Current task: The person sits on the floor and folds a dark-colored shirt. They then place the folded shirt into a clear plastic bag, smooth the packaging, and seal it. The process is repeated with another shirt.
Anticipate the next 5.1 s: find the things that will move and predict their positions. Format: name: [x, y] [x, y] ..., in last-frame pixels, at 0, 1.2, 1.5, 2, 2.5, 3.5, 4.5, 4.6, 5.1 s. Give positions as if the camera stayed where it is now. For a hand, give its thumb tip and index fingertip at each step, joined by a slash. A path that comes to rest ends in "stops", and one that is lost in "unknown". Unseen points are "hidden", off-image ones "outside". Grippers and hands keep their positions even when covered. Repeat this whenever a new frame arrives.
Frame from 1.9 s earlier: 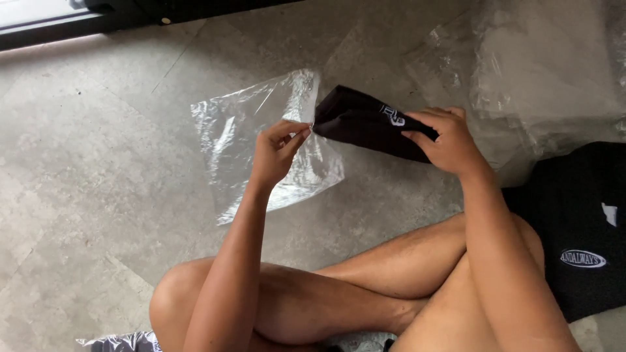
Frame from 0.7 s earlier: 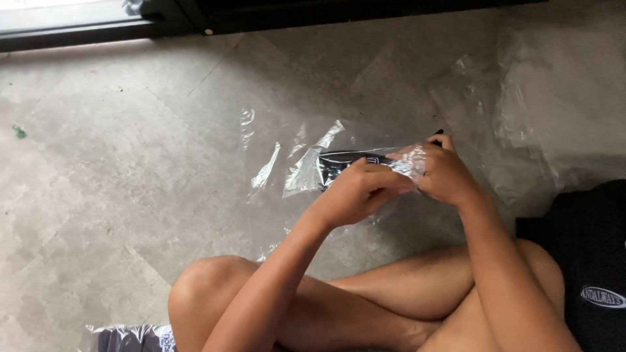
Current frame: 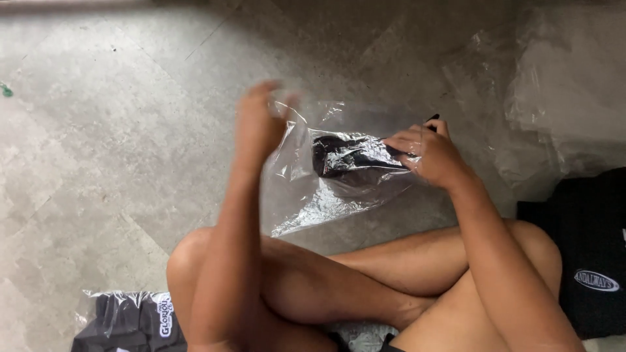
folded dark shirt with white logos: [370, 154] [362, 159] [363, 165] [363, 159] [357, 149] [337, 142] [353, 148] [353, 148] [363, 143]
clear plastic bag: [337, 164] [332, 161] [331, 166] [332, 163] [324, 141] [311, 129] [323, 137] [323, 138] [361, 141]
left hand: [294, 96]/[280, 86] [277, 118]/[260, 125] [275, 117]/[255, 124] [268, 116]/[250, 120] [331, 136]/[317, 142] [360, 172]/[351, 168] [392, 167]/[382, 162] [398, 171]/[388, 166] [444, 225]/[436, 211]
right hand: [398, 158]/[390, 146] [384, 195]/[371, 138] [385, 172]/[377, 136] [382, 182]/[378, 156] [354, 170]/[357, 142] [409, 126]/[393, 133] [402, 127]/[397, 125] [401, 133]/[399, 129] [396, 137]/[402, 125]

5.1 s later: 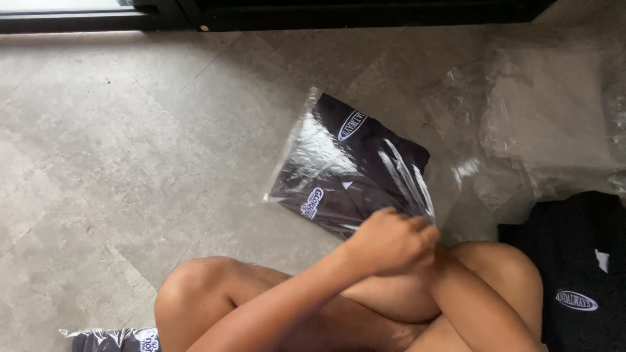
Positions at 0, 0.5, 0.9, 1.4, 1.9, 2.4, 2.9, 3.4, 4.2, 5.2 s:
folded dark shirt with white logos: [352, 171] [364, 172] [368, 118] [361, 126] [353, 122] [350, 121] [347, 121] [349, 123] stops
clear plastic bag: [350, 171] [366, 175] [370, 124] [364, 136] [355, 132] [352, 128] stops
left hand: [433, 256]/[424, 241] [438, 263]/[431, 257] [441, 301]/[414, 291] [320, 176]/[305, 185] [310, 162]/[294, 161] [321, 167]/[299, 144] [318, 171]/[295, 143] [318, 168]/[300, 141] [317, 197]/[314, 196] [344, 205]/[347, 198]
right hand: [383, 166]/[388, 154] [366, 122]/[379, 94] [340, 124]/[350, 85] [334, 158]/[339, 133] [326, 155]/[331, 131] [335, 154]/[343, 127] [330, 151]/[340, 123] [355, 215]/[362, 184] [373, 206]/[373, 192] [380, 214]/[372, 191]

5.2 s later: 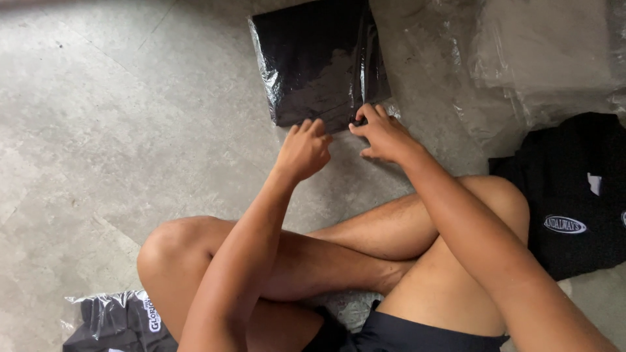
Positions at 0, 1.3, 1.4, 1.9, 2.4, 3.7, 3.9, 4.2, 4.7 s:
left hand: [323, 149]/[327, 143] [314, 121]/[312, 121] [314, 120]/[312, 120] [311, 121]/[310, 121] [310, 123]/[309, 121] [307, 116]/[307, 105] [286, 114]/[288, 110] [282, 128]/[278, 130] [279, 133]/[286, 133]
right hand: [362, 156]/[352, 133] [396, 100]/[396, 95] [397, 98]/[398, 91] [401, 127]/[398, 105] [394, 108]/[393, 103] [337, 148]/[325, 125] stops

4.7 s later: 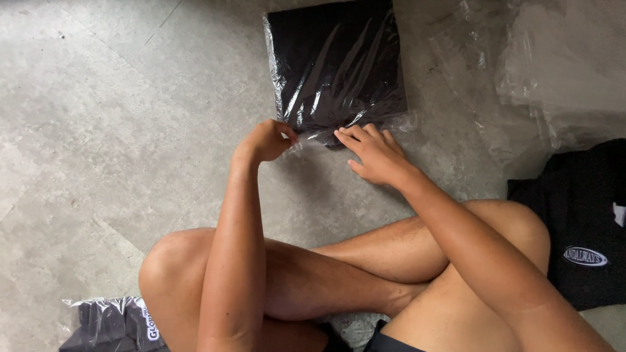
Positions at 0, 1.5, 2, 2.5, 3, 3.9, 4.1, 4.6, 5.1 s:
folded dark shirt with white logos: [336, 68] [337, 67] [339, 64] [342, 89] [354, 139] [342, 160] [338, 164] [338, 167] [339, 174]
clear plastic bag: [336, 70] [337, 69] [339, 66] [342, 89] [354, 139] [342, 160] [338, 164] [338, 166] [339, 173]
left hand: [291, 143]/[298, 143] [331, 139]/[331, 138] [327, 135]/[326, 137] [331, 130]/[327, 110] [329, 115]/[325, 99] [313, 104]/[316, 100] [310, 107]/[313, 102] [307, 108]/[305, 104] [292, 96]/[290, 110]
right hand: [352, 163]/[339, 139] [342, 168]/[342, 139] [355, 136]/[349, 129] [365, 107]/[358, 105] [367, 92]/[356, 100] [343, 98]/[339, 104] [341, 94]/[337, 98] [376, 96]/[372, 89] [387, 94]/[381, 92]

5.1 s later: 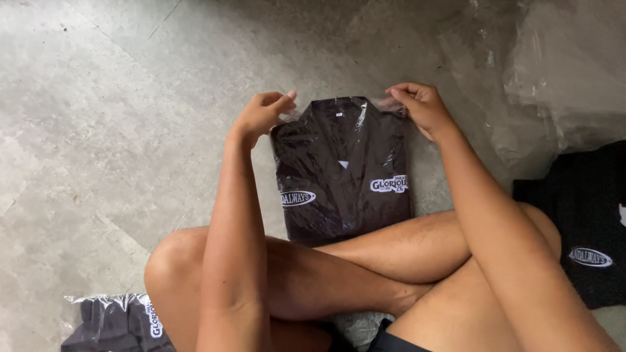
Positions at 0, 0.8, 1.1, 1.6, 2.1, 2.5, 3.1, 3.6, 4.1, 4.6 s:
left hand: [296, 92]/[294, 106] [286, 113]/[285, 116] [282, 108]/[281, 116] [276, 112]/[278, 121] [278, 111]/[280, 116] [274, 98]/[279, 118] [273, 104]/[278, 123] [292, 137]/[282, 130] [291, 110]/[286, 117] [299, 108]/[284, 121]
right hand: [391, 91]/[386, 90] [389, 103]/[388, 100] [394, 94]/[390, 95] [390, 96]/[385, 91] [394, 99]/[387, 93] [395, 97]/[386, 101] [388, 114]/[385, 112] [381, 118]/[383, 114] [386, 97]/[386, 101] [389, 94]/[388, 104]

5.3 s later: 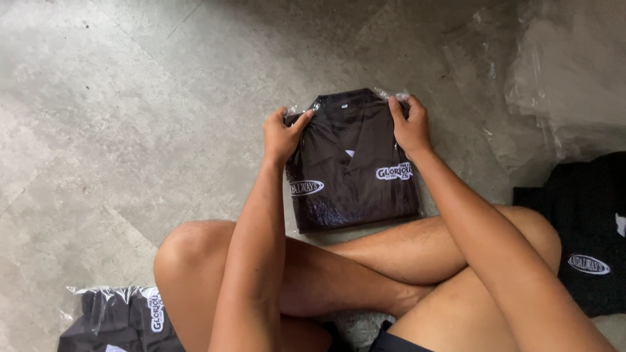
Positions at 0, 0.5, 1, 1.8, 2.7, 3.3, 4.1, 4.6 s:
folded dark shirt with white logos: [352, 161] [340, 146] outside outside outside outside stops
clear plastic bag: [352, 160] [340, 145] outside outside outside outside stops
left hand: [311, 114]/[292, 125] [289, 96]/[280, 112] outside outside outside outside outside outside
right hand: [393, 95]/[394, 106] [373, 75]/[378, 81] outside outside outside outside outside outside

